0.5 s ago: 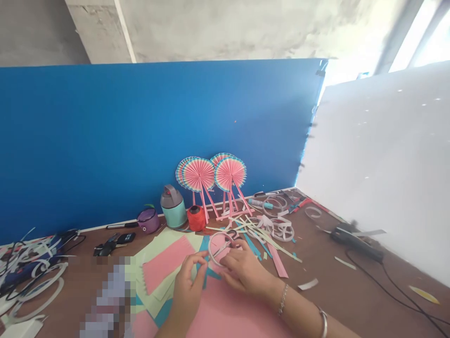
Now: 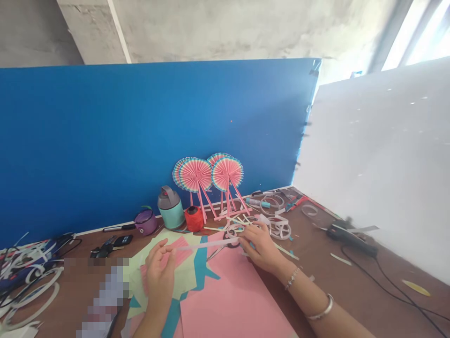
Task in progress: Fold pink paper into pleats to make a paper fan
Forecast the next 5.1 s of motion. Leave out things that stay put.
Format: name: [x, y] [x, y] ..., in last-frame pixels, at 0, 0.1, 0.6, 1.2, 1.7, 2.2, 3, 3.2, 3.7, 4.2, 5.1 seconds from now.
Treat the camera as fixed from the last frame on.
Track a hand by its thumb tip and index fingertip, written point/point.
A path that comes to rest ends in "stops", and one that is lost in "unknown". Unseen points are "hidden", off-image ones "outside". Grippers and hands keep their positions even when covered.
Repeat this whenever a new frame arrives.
thin white tape roll: [236, 236] [236, 236] [239, 235] [244, 240] [245, 243] [241, 241] [234, 237] stops
long white strip of tape with backing: [205, 245] [206, 245] [208, 246] [214, 268] [214, 274] [209, 264] [196, 263] [199, 264] [208, 266] [214, 270] [219, 288]
left hand: [174, 250]/[174, 252] [173, 250]/[173, 252] [181, 249]/[176, 255] [179, 280]/[174, 269] [176, 289]/[176, 274] [172, 277]/[168, 270] [150, 290]/[154, 297] [157, 287]/[163, 295] [165, 279]/[165, 269] [180, 286]/[179, 277] [188, 299]/[186, 288]
right hand: [241, 238]/[240, 244] [243, 237]/[240, 243] [246, 236]/[244, 244] [246, 247]/[249, 257] [253, 255]/[258, 265] unknown

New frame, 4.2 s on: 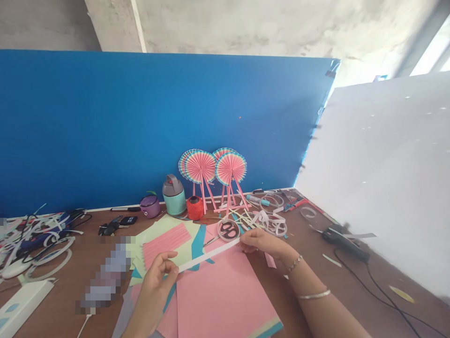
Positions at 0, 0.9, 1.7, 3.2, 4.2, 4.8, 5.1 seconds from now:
long white strip of tape with backing: [210, 254] [213, 271] stops
left hand: [178, 264]/[177, 257] [184, 276]/[182, 267] [181, 277]/[181, 267] [177, 280]/[181, 268] stops
right hand: [240, 239]/[241, 250] [239, 248]/[246, 258] [242, 234]/[238, 237] [251, 257]/[239, 248] stops

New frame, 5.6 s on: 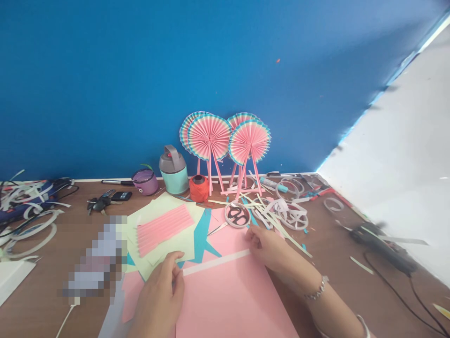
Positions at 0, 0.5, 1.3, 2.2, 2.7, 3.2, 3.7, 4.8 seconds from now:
pink paper sheet with yellow and blue border: [231, 300] [231, 300] [231, 300] [227, 308] [233, 297] [228, 291] stops
long white strip of tape with backing: [217, 262] [217, 261] [221, 260] [215, 263] [217, 259] [215, 254] [213, 253] [214, 247]
left hand: [175, 273]/[181, 258] [178, 273]/[184, 258] [181, 267]/[187, 263] [189, 277]/[190, 272] [191, 279]/[196, 270] [190, 273]/[189, 282] [190, 269]/[188, 272] [183, 271]/[188, 257]
right hand: [263, 252]/[249, 244] [263, 251]/[250, 241] [259, 237]/[252, 237] [253, 262]/[240, 253] [255, 238]/[258, 245] [249, 240]/[248, 232] [248, 240]/[250, 239] [251, 232]/[254, 237]

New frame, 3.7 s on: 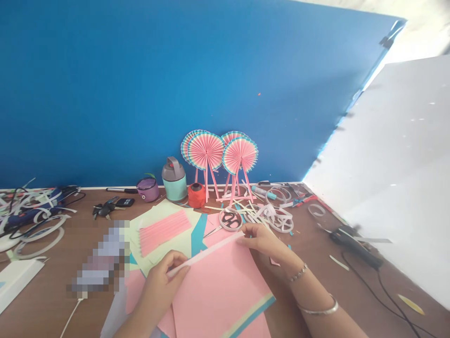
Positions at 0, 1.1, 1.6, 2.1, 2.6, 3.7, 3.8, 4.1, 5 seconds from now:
pink paper sheet with yellow and blue border: [221, 285] [223, 283] [225, 273] [230, 286] [221, 273] [242, 274] stops
long white strip of tape with backing: [208, 252] [209, 246] [215, 235] [216, 246] [218, 234] [232, 233] stops
left hand: [188, 265]/[186, 268] [181, 267]/[186, 256] [197, 247]/[193, 255] [201, 250]/[199, 258] [189, 238]/[183, 248] [208, 257]/[205, 264] [208, 257]/[205, 264] [206, 259]/[206, 268] [208, 258]/[207, 268]
right hand: [239, 240]/[241, 240] [242, 232]/[245, 237] [253, 227]/[245, 219] [230, 243]/[234, 249] [250, 227]/[254, 234] [215, 255]/[208, 260] stops

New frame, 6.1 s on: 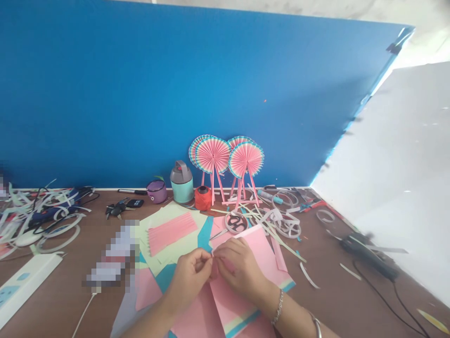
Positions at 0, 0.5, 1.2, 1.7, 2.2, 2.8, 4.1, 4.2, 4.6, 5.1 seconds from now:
pink paper sheet with yellow and blue border: [250, 278] [219, 262] [214, 259] [217, 259] [218, 260] [222, 272] [231, 294] [232, 295] [231, 296] [227, 296]
long white strip of tape with backing: [239, 237] [263, 214] hidden hidden hidden hidden hidden hidden hidden hidden
left hand: [214, 260]/[213, 268] [182, 238]/[176, 244] [177, 235]/[171, 240] [178, 238]/[172, 242] [180, 239]/[173, 242] [184, 240]/[178, 249] [204, 249]/[202, 256] [207, 250]/[204, 259] [208, 251]/[205, 260] [211, 251]/[212, 254]
right hand: [221, 258]/[214, 262] [282, 214]/[281, 214] [263, 218]/[256, 213] [248, 227]/[244, 224] [251, 227]/[245, 221] [246, 234]/[239, 227] [225, 256]/[213, 254] [227, 255]/[212, 249] [224, 260]/[208, 255] [228, 256]/[220, 259]

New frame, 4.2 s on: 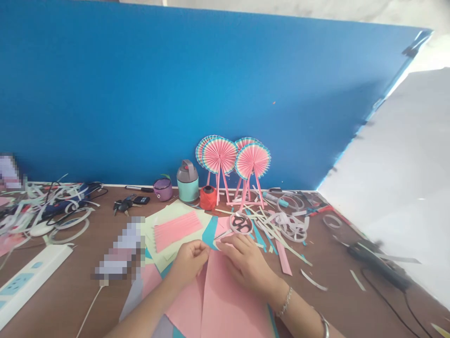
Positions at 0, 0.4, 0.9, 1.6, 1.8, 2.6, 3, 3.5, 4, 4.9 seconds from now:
pink paper sheet with yellow and blue border: [237, 295] [236, 296] [232, 295] [227, 287] [229, 295] [224, 302] stops
thin blue paper strip: hidden hidden hidden hidden hidden hidden hidden [258, 228] [261, 227] [221, 247]
left hand: [212, 249]/[208, 258] [213, 250]/[209, 259] [216, 250]/[216, 253] [191, 264]/[204, 253] [194, 267]/[207, 266] [200, 256]/[209, 263] [199, 255]/[210, 260] [199, 254]/[210, 259] [198, 251]/[210, 255] [206, 248]/[211, 250]
right hand: [231, 255]/[217, 248] [228, 260]/[213, 254] [232, 256]/[225, 258] [256, 236]/[255, 242] [264, 237]/[263, 240] [266, 238]/[263, 240] [265, 235]/[263, 237] [270, 238]/[264, 236] [270, 227]/[264, 223] [241, 248]/[230, 245]

